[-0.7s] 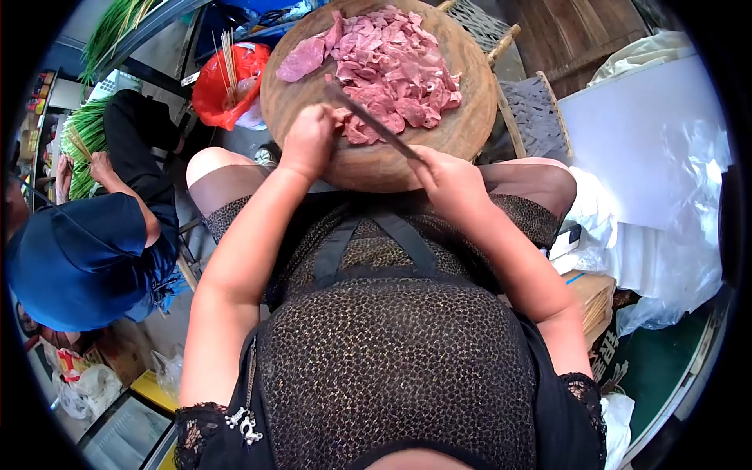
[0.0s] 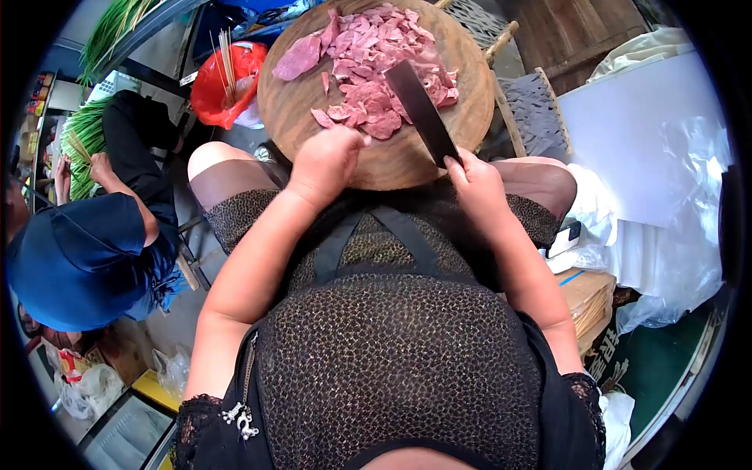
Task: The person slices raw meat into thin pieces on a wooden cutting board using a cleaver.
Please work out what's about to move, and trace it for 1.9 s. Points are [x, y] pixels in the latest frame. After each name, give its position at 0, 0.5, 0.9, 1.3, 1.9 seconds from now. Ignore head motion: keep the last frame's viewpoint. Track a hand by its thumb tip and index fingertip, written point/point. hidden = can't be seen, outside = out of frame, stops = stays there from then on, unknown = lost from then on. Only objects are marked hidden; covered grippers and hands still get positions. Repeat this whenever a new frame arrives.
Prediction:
dark steel cleaver: [422, 113] [394, 182] [368, 169] [418, 115] [425, 116]
small piece of raw meat: [363, 139] [366, 163] [358, 156] [361, 116] hidden
left hand: [359, 158]/[357, 145] [362, 177]/[365, 171] [353, 184]/[363, 170] [358, 134]/[369, 127] [363, 118]/[354, 108]
right hand: [448, 160]/[445, 149] [435, 210]/[431, 193] [414, 195]/[417, 188] [445, 162]/[442, 151] [450, 163]/[448, 155]

